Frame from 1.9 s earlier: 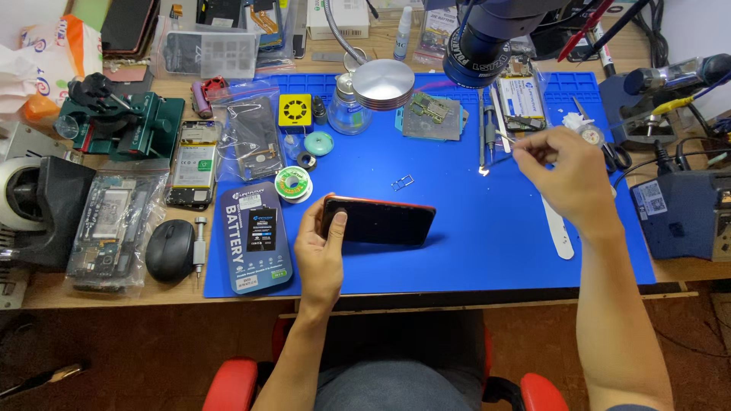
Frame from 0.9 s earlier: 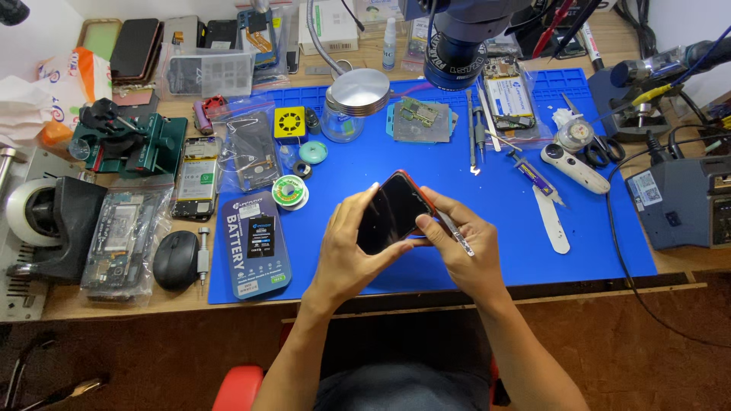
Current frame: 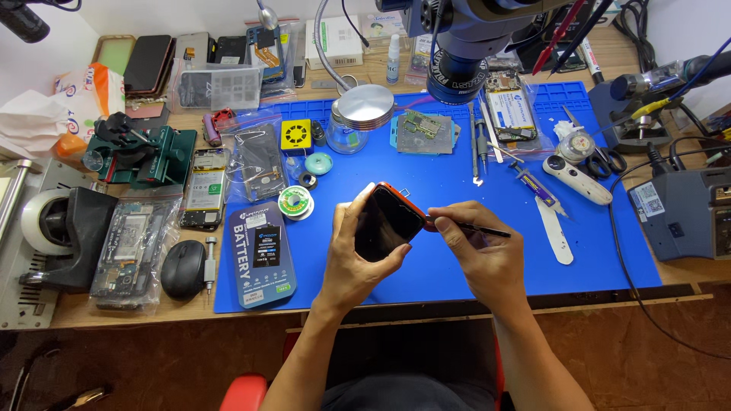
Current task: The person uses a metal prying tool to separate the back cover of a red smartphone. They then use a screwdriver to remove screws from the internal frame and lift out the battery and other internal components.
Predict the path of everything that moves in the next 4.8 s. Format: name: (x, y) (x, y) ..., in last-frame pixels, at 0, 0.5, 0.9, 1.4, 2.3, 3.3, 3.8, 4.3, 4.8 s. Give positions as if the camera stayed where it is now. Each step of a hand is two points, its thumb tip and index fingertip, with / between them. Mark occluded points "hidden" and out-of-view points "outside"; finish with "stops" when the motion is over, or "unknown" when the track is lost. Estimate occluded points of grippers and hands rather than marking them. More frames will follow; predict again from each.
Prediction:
smartphone body with black screen: (386, 224) (386, 226) (383, 233) (373, 228) (362, 220) (384, 215) (389, 214) (404, 216) (406, 218)
red phone back cover: (405, 202) (395, 195) (389, 224) (375, 206) (361, 198) (390, 199) (400, 197) (420, 204) (415, 196)
metal prying tool: (474, 228) (471, 225) (433, 228) (419, 222) (435, 222) (464, 218) (467, 224) (477, 238) hidden
left hand: (409, 248)/(372, 186) (423, 240)/(373, 187) (369, 207)/(369, 207) (374, 212)/(362, 206) (397, 219)/(359, 199) (415, 223)/(372, 178) (421, 219)/(383, 174) (423, 230)/(406, 169) (426, 235)/(417, 171)
right hand: (438, 220)/(431, 214) (436, 211)/(432, 205) (404, 222)/(401, 217) (387, 213)/(384, 208) (400, 205)/(399, 200) (427, 209)/(426, 203) (429, 209)/(428, 203) (456, 216)/(444, 203) (432, 221)/(425, 209)

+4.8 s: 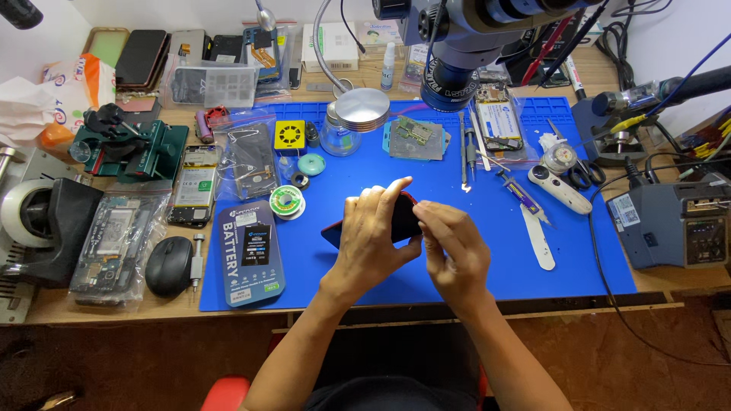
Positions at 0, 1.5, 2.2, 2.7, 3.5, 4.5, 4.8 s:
smartphone body with black screen: (397, 219) (362, 241) (361, 241) (393, 247) (390, 246) (390, 246) (381, 246)
red phone back cover: (407, 199) (357, 227) (355, 227) (399, 236) (395, 235) (394, 236) (387, 235)
metal prying tool: hidden (483, 241) (474, 243) (468, 245) (448, 239) (451, 249) (442, 251)
left hand: (416, 237)/(410, 173) (434, 251)/(423, 240) (437, 250)/(424, 237) (407, 251)/(383, 230) (407, 252)/(382, 233) (407, 252)/(383, 232) (399, 242)/(383, 235)
right hand: (423, 222)/(417, 210) (462, 235)/(453, 233) (442, 258)/(429, 247) (440, 241)/(432, 239) (424, 236)/(412, 236) (423, 242)/(416, 242) (402, 242)/(390, 244)

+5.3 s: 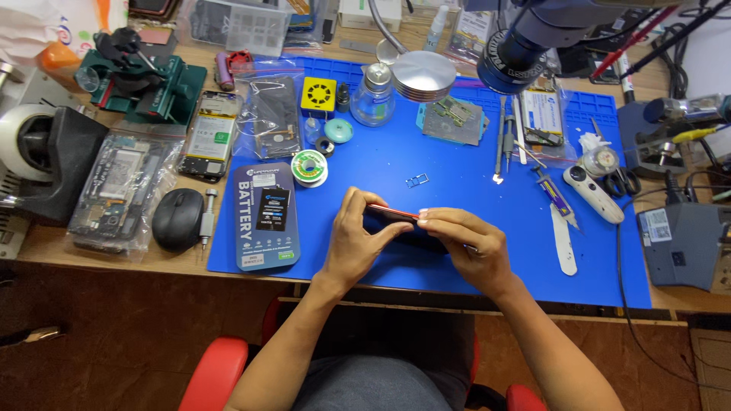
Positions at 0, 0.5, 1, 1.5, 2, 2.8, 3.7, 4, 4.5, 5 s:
smartphone body with black screen: (394, 224) (385, 221) (375, 223) (373, 223) (404, 221) (404, 216) (416, 198) (417, 197) (418, 199) (434, 208)
red phone back cover: (394, 212) (384, 209) (374, 211) (369, 210) (413, 202) (401, 181) (428, 183) (429, 181) (426, 182) (445, 189)
metal prying tool: (466, 245) (449, 230) (428, 240) (414, 229) hidden hidden (498, 208) (501, 209) (494, 228) (512, 233)
left hand: (409, 225)/(382, 206) (406, 224)/(379, 209) (404, 228)/(376, 212) (399, 232)/(375, 210) (380, 184)/(383, 172) (395, 189)/(400, 174) (444, 204)/(427, 177) (442, 202)/(426, 177) (439, 208)/(422, 164) (458, 225)/(440, 158)
right hand: (428, 227)/(422, 227) (412, 215)/(403, 215) (395, 220)/(387, 220) (384, 214)/(379, 215) (454, 218)/(448, 211) (423, 196)/(420, 191) (474, 194)/(465, 191) (470, 195)/(463, 191) (464, 200)/(452, 195) (475, 206)/(472, 200)

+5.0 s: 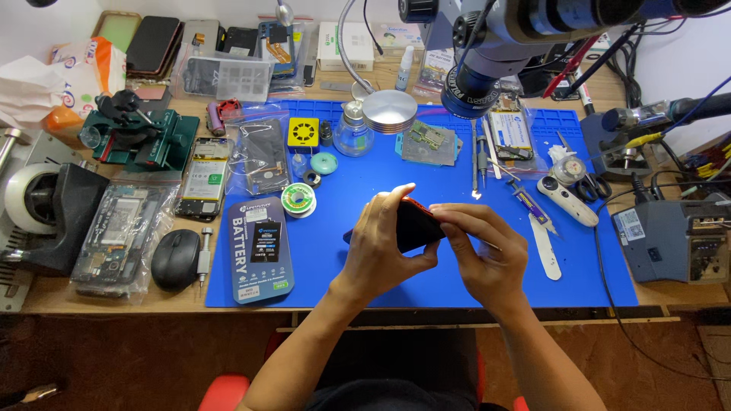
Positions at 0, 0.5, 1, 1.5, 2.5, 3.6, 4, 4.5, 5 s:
red phone back cover: (419, 208) (419, 196) (354, 220) (352, 229) (396, 246) (403, 272) (401, 279) stops
metal prying tool: (480, 242) (496, 235) (507, 230) (465, 214) hidden hidden hidden hidden hidden
left hand: (436, 240)/(410, 181) (434, 232)/(425, 179) (428, 266)/(439, 203) (431, 263)/(432, 213) (376, 267)/(344, 192) (376, 290)/(352, 216) (376, 298)/(366, 266) (375, 301)/(366, 255) (373, 306)/(366, 251)
right hand: (445, 221)/(441, 215) (437, 217)/(431, 210) (486, 222)/(474, 227) (452, 250)/(449, 222) (445, 230)/(432, 224) (451, 217)/(439, 213) (447, 218)/(436, 213) (443, 217)/(438, 210) (415, 202)/(414, 198)

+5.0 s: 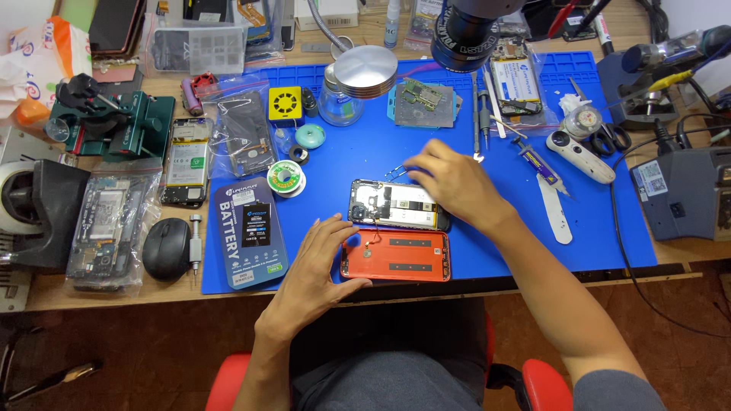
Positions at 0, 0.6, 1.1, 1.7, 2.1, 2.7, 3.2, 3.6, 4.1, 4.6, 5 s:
smartphone body with black screen: (397, 204) (402, 205) (400, 194) (369, 195) stops
red phone back cover: (395, 255) (398, 255) (404, 241) stops
gray precision screwdriver: (484, 118) (484, 118) (484, 118) (478, 112) (506, 130) (390, 195) (373, 200) (369, 204) (357, 210) (350, 219) (351, 214)
small SIM card tray: (396, 172) (415, 161) stops
left hand: (370, 284)/(359, 228) (369, 265)/(354, 214) (386, 268)/(361, 208) (345, 214)/(351, 193) (344, 212)/(351, 200) (332, 221)/(348, 208) (335, 222)/(352, 213) (336, 222)/(353, 214) (339, 223)/(350, 217) (340, 221)/(351, 214) (338, 220)/(351, 210)
right hand: (409, 171)/(409, 166) (449, 219)/(448, 199) (449, 207)/(447, 184) (484, 129)/(493, 122) (483, 139)/(497, 132) (401, 195)/(389, 187) (373, 197)/(378, 191) (371, 206)/(377, 197) (363, 202)/(359, 187) (371, 200)/(366, 195) (366, 218)/(375, 191)

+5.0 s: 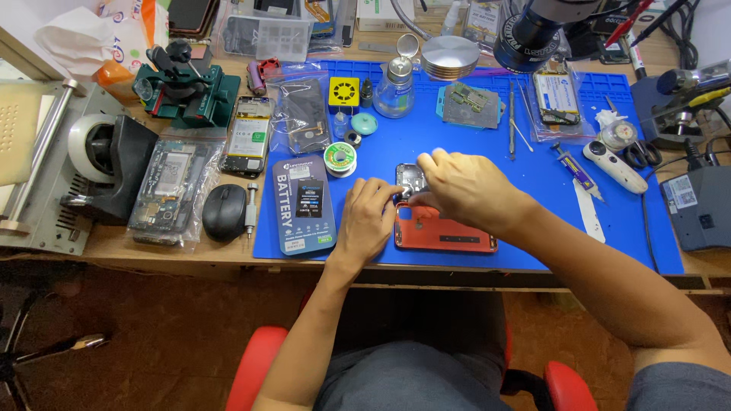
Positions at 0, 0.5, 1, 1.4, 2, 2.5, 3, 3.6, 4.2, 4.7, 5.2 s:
gray precision screwdriver: (408, 193) (451, 182) (444, 173) (438, 174) (422, 180) (424, 184) (426, 189) (483, 191) (500, 200) (501, 195) (501, 193)
left hand: (389, 201)/(402, 193) (425, 212)/(421, 210) (406, 200)/(409, 193) (406, 200)/(410, 194) (406, 200)/(408, 195) (405, 202)/(409, 195) (413, 202)/(412, 198) (417, 202)/(416, 198) (438, 222)/(439, 220) (442, 226)/(436, 223) (417, 192)/(408, 200)
right hand: (421, 199)/(433, 173) (440, 190)/(443, 182) (440, 178)/(441, 175) (436, 182)/(440, 176) (417, 183)/(430, 182) (436, 188)/(432, 179) (428, 197)/(434, 179) (485, 198)/(478, 192) (496, 207)/(487, 200) (501, 208)/(493, 194) (499, 206)/(491, 192)

